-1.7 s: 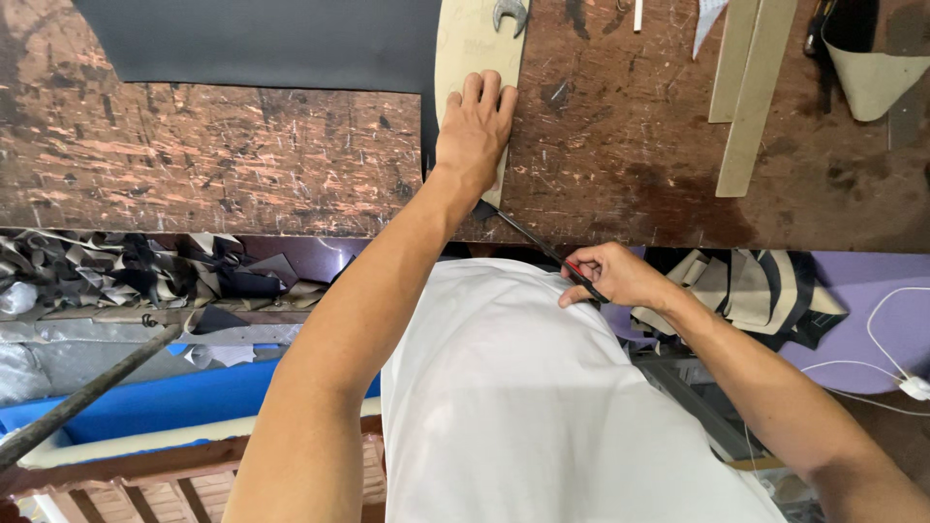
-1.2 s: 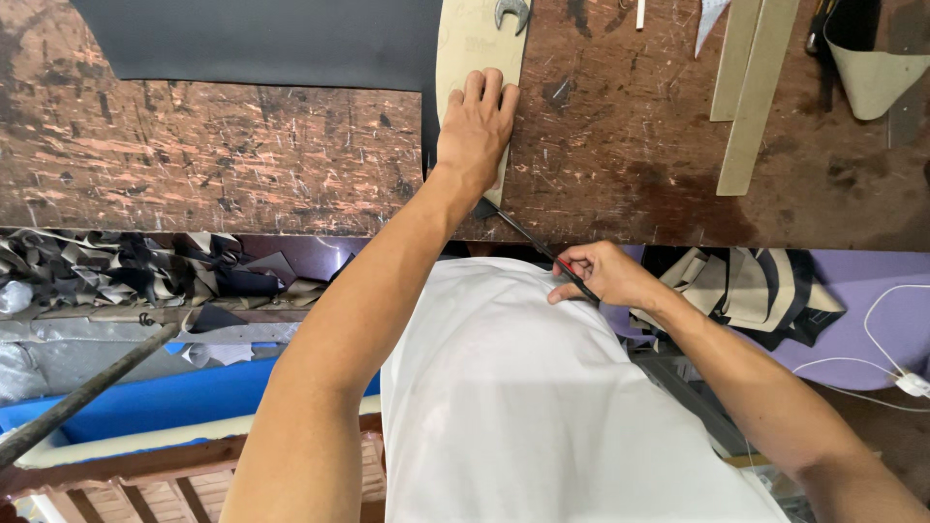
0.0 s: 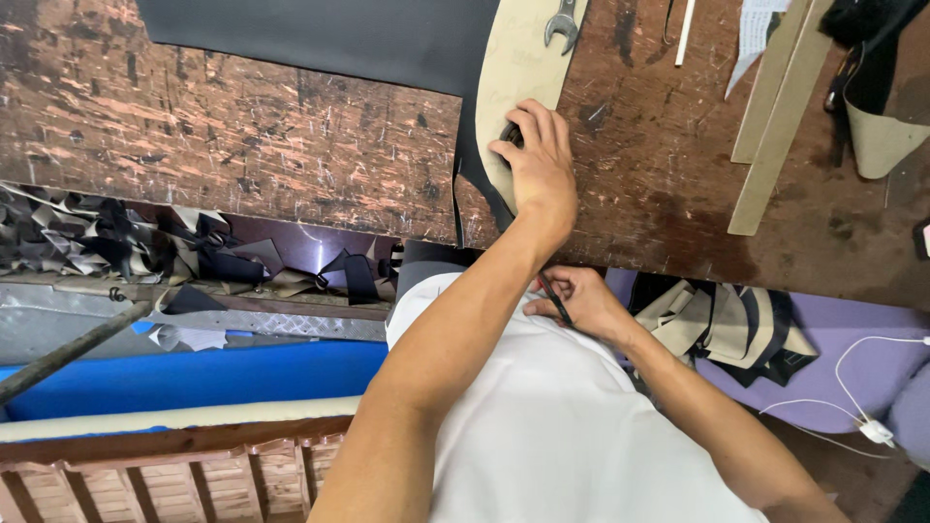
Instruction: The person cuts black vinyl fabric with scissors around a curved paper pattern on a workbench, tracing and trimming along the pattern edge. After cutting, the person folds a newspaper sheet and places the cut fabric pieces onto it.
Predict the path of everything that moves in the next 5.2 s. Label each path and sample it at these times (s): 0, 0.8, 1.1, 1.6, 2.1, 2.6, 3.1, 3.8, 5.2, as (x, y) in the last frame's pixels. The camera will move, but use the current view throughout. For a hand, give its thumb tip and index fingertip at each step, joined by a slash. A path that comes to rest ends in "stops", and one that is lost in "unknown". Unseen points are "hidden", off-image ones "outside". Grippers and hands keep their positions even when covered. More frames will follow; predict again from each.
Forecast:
scissors with red and black handles: (548, 286) (537, 292) (531, 293) (513, 294) (496, 291) (475, 204) (474, 182) (475, 174) (470, 129)
left hand: (545, 166)/(538, 108) (546, 163)/(538, 106) (538, 173)/(536, 110) (539, 167)/(537, 113) (531, 168)/(535, 118) (529, 170)/(534, 125) (524, 174)/(533, 125) (522, 176)/(533, 126) (544, 191)/(528, 143)
right hand: (525, 309)/(535, 295) (513, 295)/(518, 290) (515, 294)/(517, 290) (498, 286)/(506, 283) (474, 281)/(486, 286) (457, 274)/(471, 281) (450, 268)/(458, 270) (449, 261)/(458, 270) (430, 179)/(447, 172)

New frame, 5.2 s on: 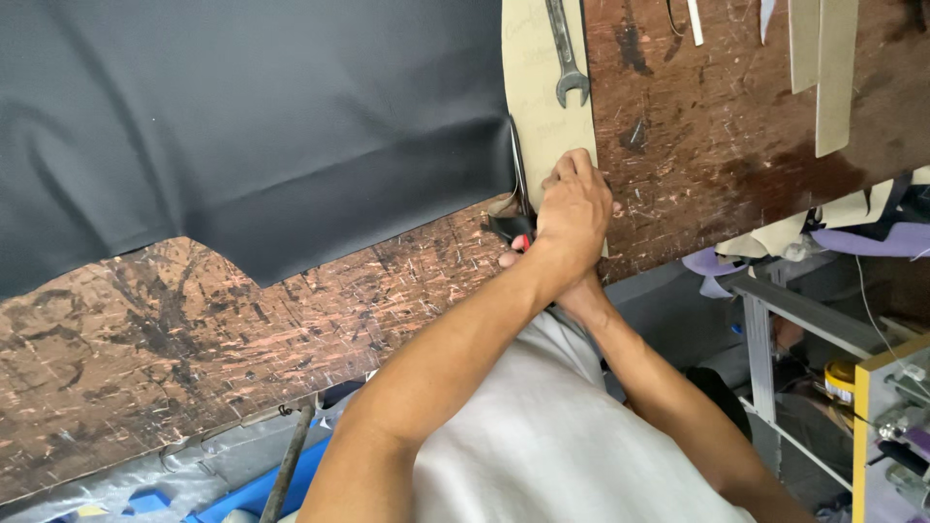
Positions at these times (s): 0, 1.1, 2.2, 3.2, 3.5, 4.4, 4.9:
scissors with red and black handles: (522, 196) (510, 151) (636, 308) (604, 239) (599, 229) (600, 226) (597, 216)
left hand: (611, 209)/(575, 173) (611, 182)/(584, 180) (567, 219)/(592, 177) (542, 146)/(554, 62) (543, 146)/(565, 64) (545, 147)/(566, 62) (544, 151)/(558, 50)
right hand: (511, 260)/(518, 241) (467, 188)/(507, 197) (636, 360)/(633, 337) (586, 277)/(587, 258) (576, 264)/(584, 247) (573, 256)/(583, 243) (570, 248)/(581, 236)

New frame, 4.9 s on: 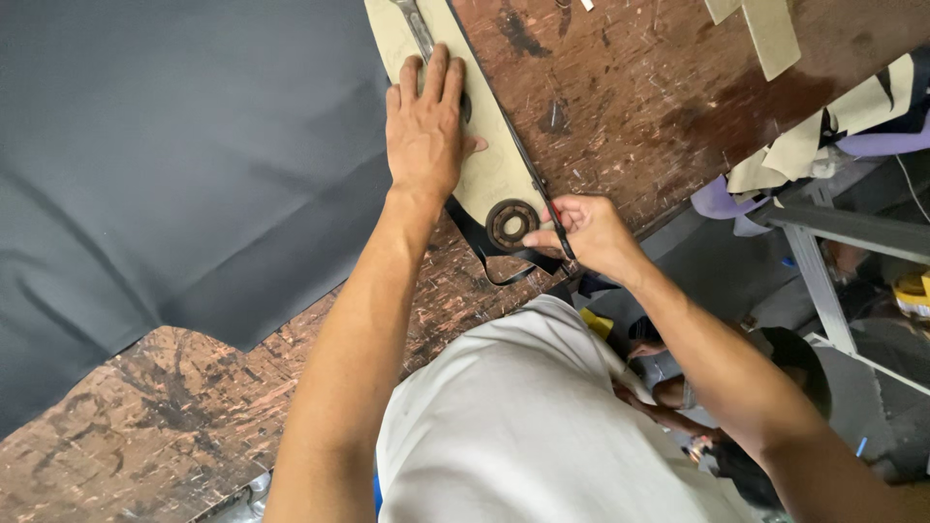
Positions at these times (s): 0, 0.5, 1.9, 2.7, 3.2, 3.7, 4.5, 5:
scissors with red and black handles: (546, 200) (543, 190) (528, 171) (506, 129) (497, 108) (487, 87) (477, 61) (466, 43)
left hand: (478, 152)/(454, 53) (483, 128)/(445, 40) (416, 12)/outside (415, 23)/outside (416, 20)/outside stops
right hand: (527, 239)/(538, 224) (522, 232)/(534, 215) (515, 216)/(525, 199) (493, 183)/(509, 168) (481, 163)/(498, 147) (470, 145)/(490, 132) (460, 122)/(479, 110) (444, 100)/(466, 93)

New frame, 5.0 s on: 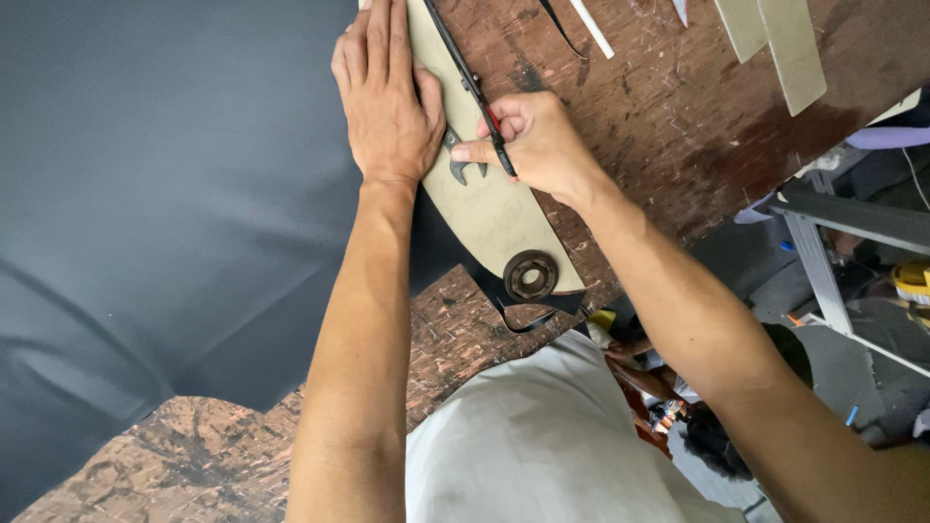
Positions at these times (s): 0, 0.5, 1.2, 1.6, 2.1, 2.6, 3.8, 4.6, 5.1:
scissors with red and black handles: (477, 93) (466, 76) (456, 52) (457, 46) (612, 238) (575, 242) (442, 191) (417, 173) (401, 159)
metal open-end wrench: (452, 139) (452, 139) (452, 139) (452, 139) (439, 138) (435, 88) (400, 22) stops
left hand: (421, 66)/outside (422, 69)/outside (423, 69)/outside (421, 71)/outside (439, 87)/(415, 9) (422, 80)/(434, 49) (437, 103)/outside (438, 104)/(444, 8) (440, 106)/(442, 5)
right hand: (455, 154)/(477, 142) (445, 140)/(469, 125) (431, 117)/(458, 108) (429, 109)/(458, 102) (586, 288)/(598, 275) (558, 298)/(564, 274) (473, 254)/(458, 241) (395, 238)/(424, 233) (374, 215)/(398, 215)

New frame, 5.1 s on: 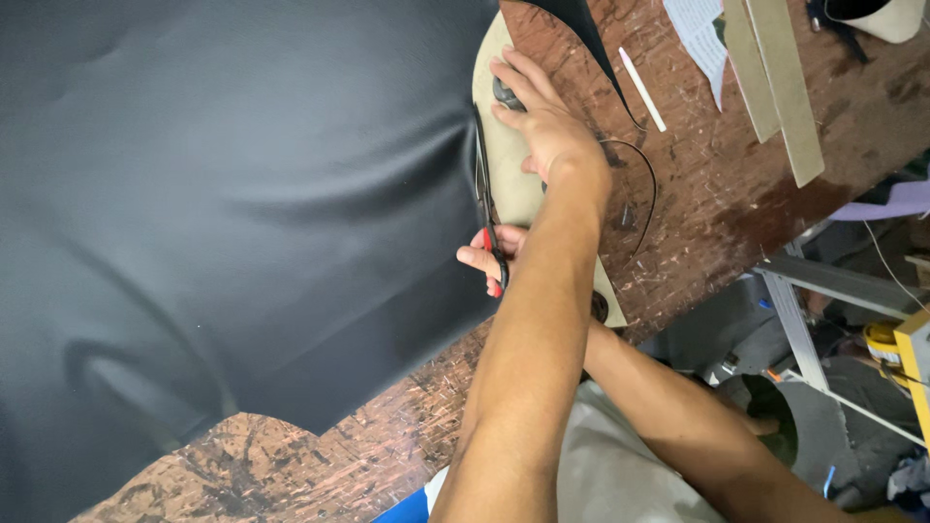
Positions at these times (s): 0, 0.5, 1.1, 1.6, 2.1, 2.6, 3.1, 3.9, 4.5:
scissors with red and black handles: (485, 203) (476, 181) (464, 142) (455, 124) (454, 104) (455, 187) (720, 244) (831, 186) (818, 205)
metal open-end wrench: (509, 94) (509, 94) (509, 94) (509, 94) (509, 94) (513, 129) (516, 156) (667, 149) (667, 149)
round metal ball bearing: (597, 307) (597, 307) (597, 307) (597, 307) (597, 307) (597, 307) (597, 307) (592, 305) (667, 255)
curved pattern piece, beige on one side and black on the other: (517, 180) (517, 180) (517, 180) (517, 180) (517, 180) (517, 180) (517, 180) (517, 180) (494, 182)
right hand: (458, 250)/(475, 252) (441, 221)/(457, 229) (445, 141)/(453, 125) (494, 110)/(486, 72) (496, 110)/(488, 75) (413, 249)/(435, 245) (657, 293)/(689, 282) (737, 210)/(741, 184) (670, 114)/(664, 100)

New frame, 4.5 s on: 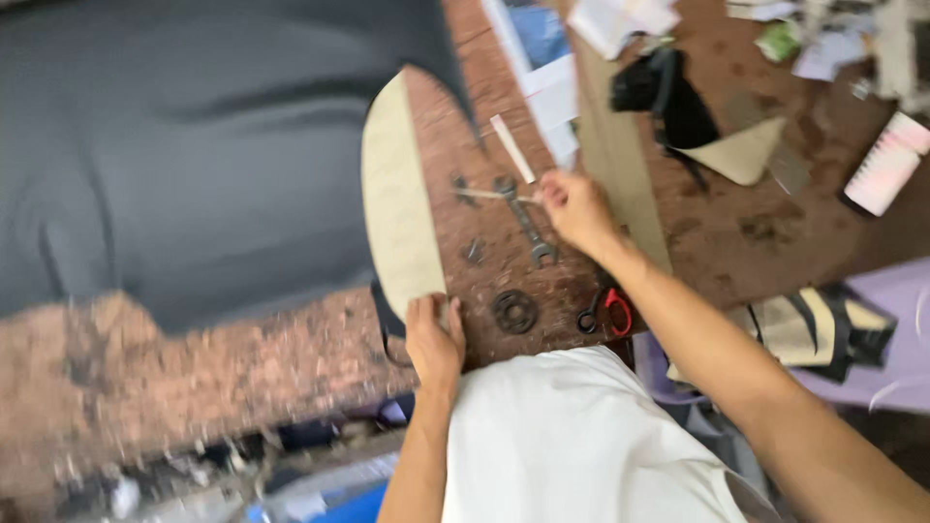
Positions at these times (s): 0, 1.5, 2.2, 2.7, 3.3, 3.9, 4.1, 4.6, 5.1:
white marking pencil: (511, 148) (531, 271) (533, 270) (525, 278) (511, 293) (477, 307) (469, 307) (473, 291) (484, 304)
curved pattern piece, beige on one side and black on the other: (401, 211) (399, 224) (440, 248) (422, 204) (409, 191) (359, 244) stops
curved black vinyl piece: hidden (377, 168) hidden hidden (439, 239) (420, 211) stops
left hand: (460, 305)/(446, 302) (437, 295)/(418, 279) (384, 219)/(354, 180) (478, 315)/(447, 300) (421, 321)/(420, 319) (451, 333)/(423, 299) (469, 333)/(436, 279) stops
right hand: (538, 195)/(539, 184) (530, 271)/(523, 240) (532, 273)/(519, 251) (535, 273)/(519, 257) (494, 299)/(491, 290) (469, 311)/(458, 303) (464, 308)/(453, 299) (468, 296)/(451, 287) (475, 309)/(470, 302)

